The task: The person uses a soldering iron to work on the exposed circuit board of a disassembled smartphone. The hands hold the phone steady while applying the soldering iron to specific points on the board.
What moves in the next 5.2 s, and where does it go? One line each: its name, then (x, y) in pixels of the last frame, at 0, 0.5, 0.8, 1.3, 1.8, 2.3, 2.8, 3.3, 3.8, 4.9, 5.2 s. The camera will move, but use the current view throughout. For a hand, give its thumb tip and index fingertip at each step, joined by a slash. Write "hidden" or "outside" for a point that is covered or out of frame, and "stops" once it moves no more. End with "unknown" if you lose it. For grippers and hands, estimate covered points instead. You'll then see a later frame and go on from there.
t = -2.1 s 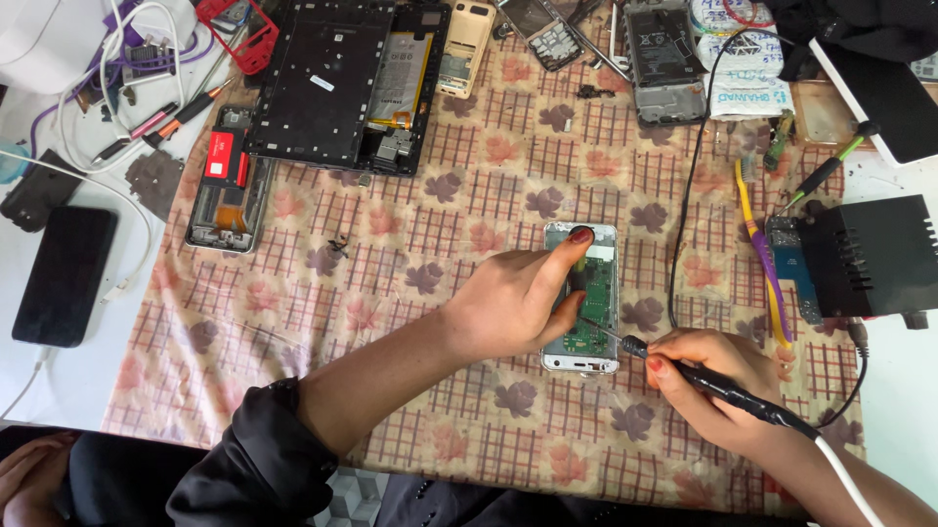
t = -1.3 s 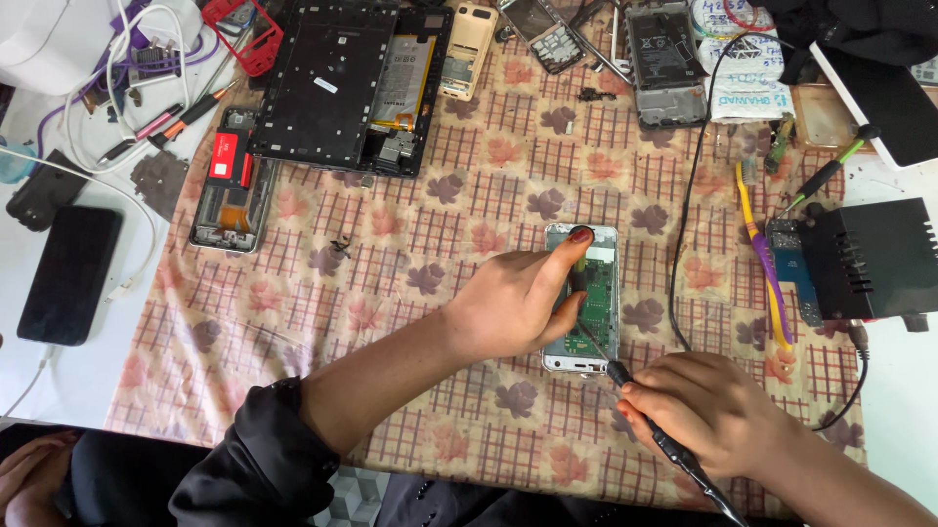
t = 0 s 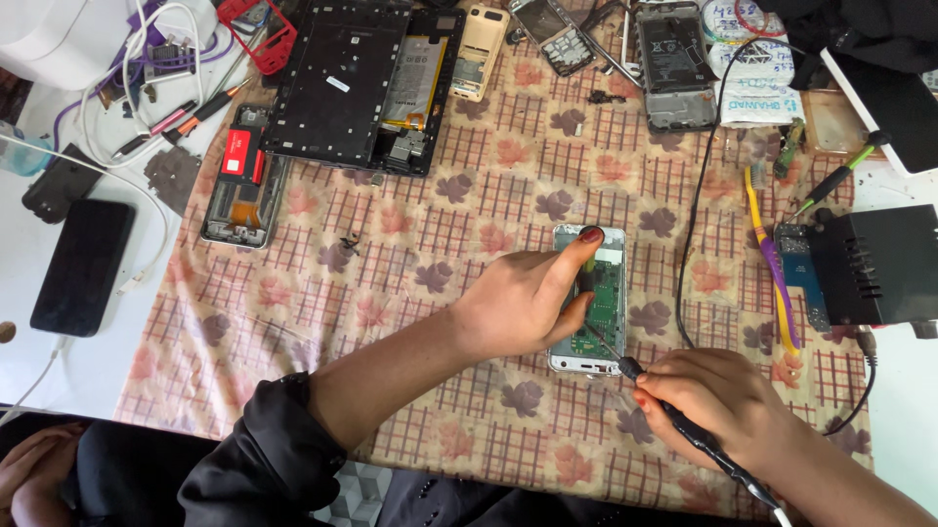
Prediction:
black soldering iron: (684, 425) (713, 374) (720, 352) (719, 364) (689, 419) (729, 332) (723, 341) (700, 395) (706, 391) (709, 388) (684, 427)
right hand: (641, 394)/(650, 381) (654, 358)/(662, 351) (678, 350)/(677, 342) (674, 353)/(677, 347) (642, 382)/(651, 380) (684, 331)/(686, 331) (684, 338)/(685, 335) (650, 377)/(661, 366) (657, 372)/(670, 360) (660, 372)/(671, 361) (643, 397)/(656, 388)

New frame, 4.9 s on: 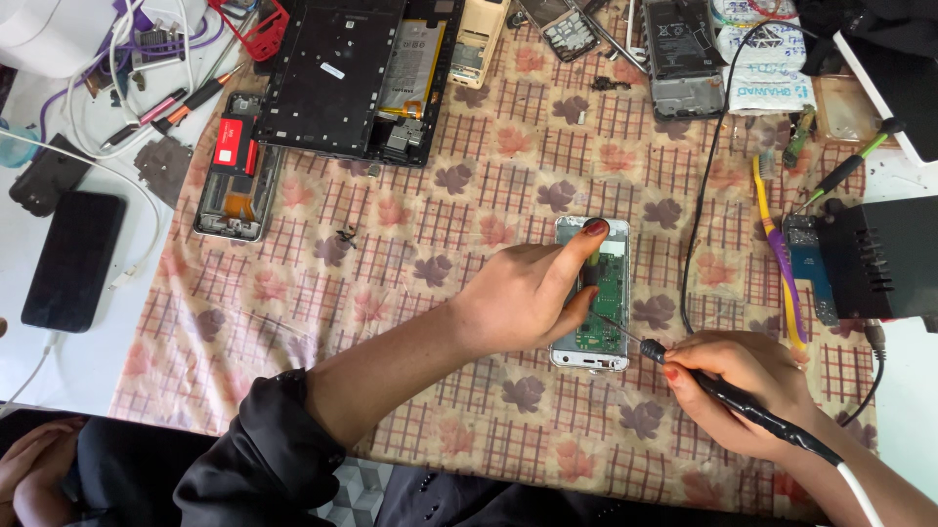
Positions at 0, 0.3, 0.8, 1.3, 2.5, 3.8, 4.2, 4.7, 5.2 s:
black soldering iron: (718, 388) (692, 427) (729, 365) (727, 374) (751, 344) (756, 326) (755, 334) stops
right hand: (667, 371)/(680, 359) (650, 395)/(663, 387) (681, 361)/(689, 349) (678, 361)/(688, 345) (708, 339)/(710, 337) (714, 324)/(715, 329) (711, 331)/(712, 334) stops

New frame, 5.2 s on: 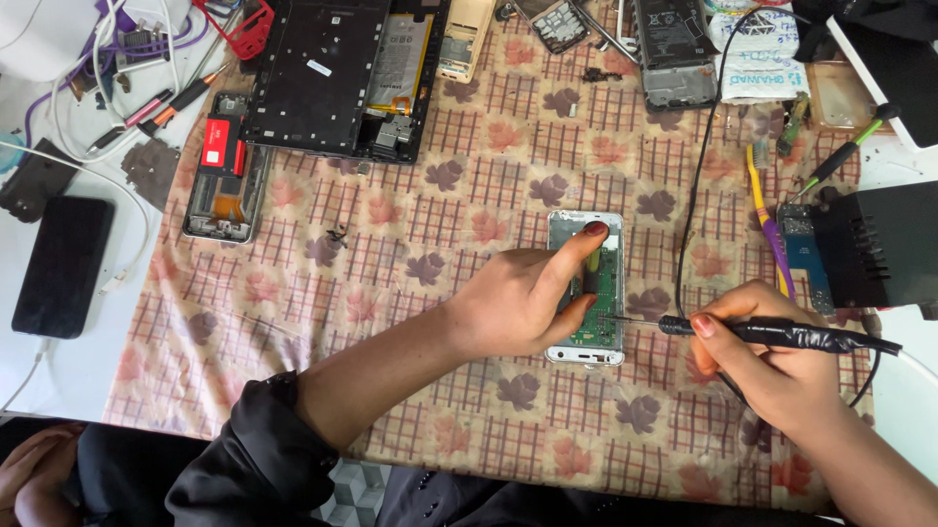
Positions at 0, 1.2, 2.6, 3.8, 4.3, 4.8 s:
black soldering iron: (749, 331) (756, 297) (755, 282) (749, 306) (750, 289) (754, 293)
right hand: (705, 329)/(707, 331) (722, 292)/(724, 302) (722, 277)/(720, 289) (714, 299)/(717, 308) (718, 285)/(719, 296) (723, 289)/(721, 293)

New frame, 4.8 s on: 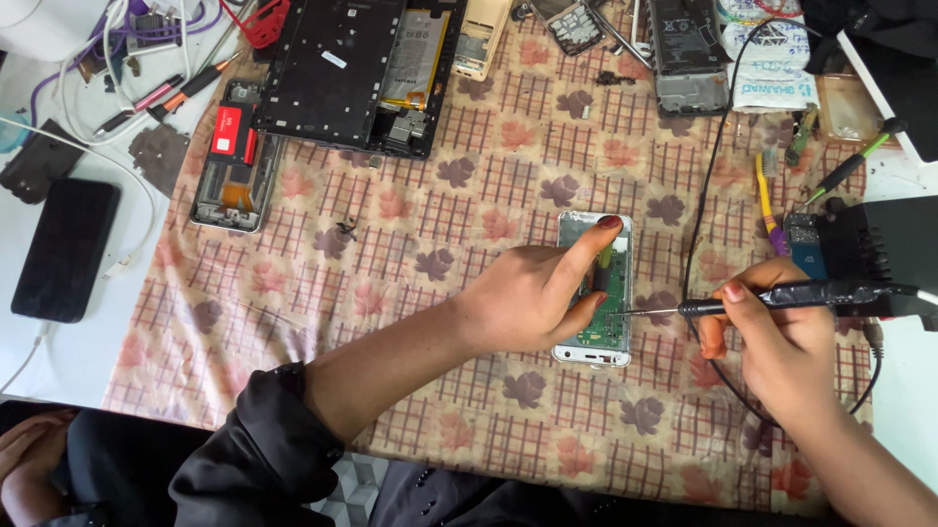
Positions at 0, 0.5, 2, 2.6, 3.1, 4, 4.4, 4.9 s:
black soldering iron: (765, 299) (764, 301) (764, 286) (762, 319) (747, 353) (765, 312) (761, 325) (763, 304)
right hand: (734, 293)/(732, 298) (732, 295)/(732, 301) (739, 280)/(738, 289) (726, 314)/(728, 315) (706, 341)/(712, 341) (728, 308)/(725, 312) (722, 318)/(725, 319) (728, 298)/(729, 306)

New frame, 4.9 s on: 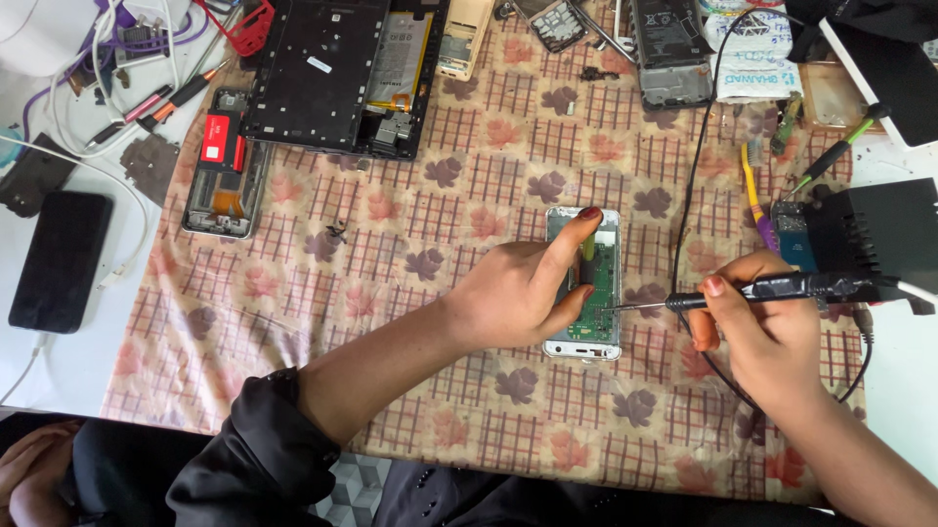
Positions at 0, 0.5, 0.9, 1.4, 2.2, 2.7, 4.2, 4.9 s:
black soldering iron: (749, 291) (754, 291) (752, 291) (747, 300) (750, 282) (750, 282) (748, 284) (747, 310)
right hand: (715, 287)/(716, 295) (724, 284)/(723, 295) (722, 285)/(721, 294) (712, 294)/(714, 300) (717, 277)/(716, 291) (723, 277)/(722, 287) (720, 276)/(722, 287) (711, 307)/(713, 310)

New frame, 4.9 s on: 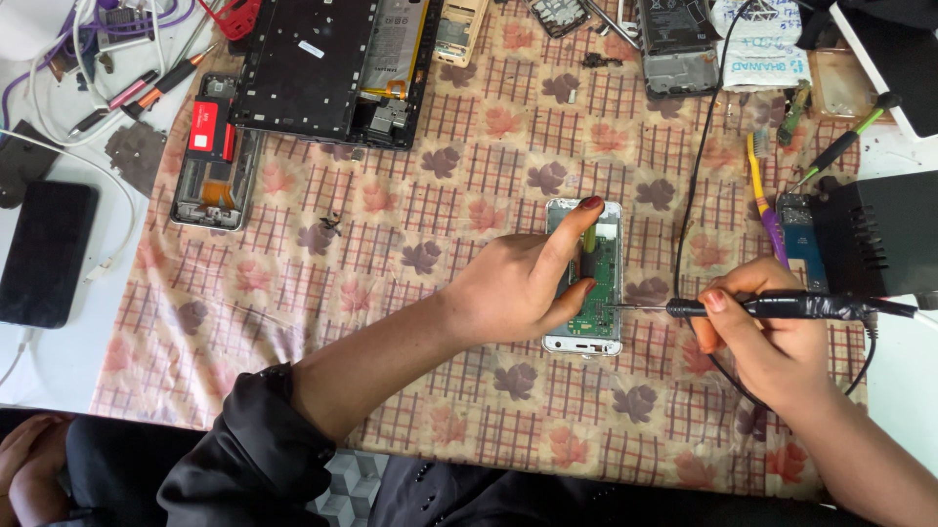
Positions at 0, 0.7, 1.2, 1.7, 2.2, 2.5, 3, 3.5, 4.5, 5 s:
black soldering iron: (752, 306) (754, 300) (750, 306) (748, 286) (751, 306) (750, 310) (744, 316) (744, 308) (757, 282) (752, 291)
right hand: (715, 303)/(717, 305) (720, 297)/(723, 300) (715, 302)/(718, 305) (716, 279)/(722, 287) (718, 300)/(720, 301) (718, 304)/(718, 305) (706, 311)/(713, 307) (705, 305)/(713, 302) (732, 274)/(736, 283) (722, 283)/(722, 294)

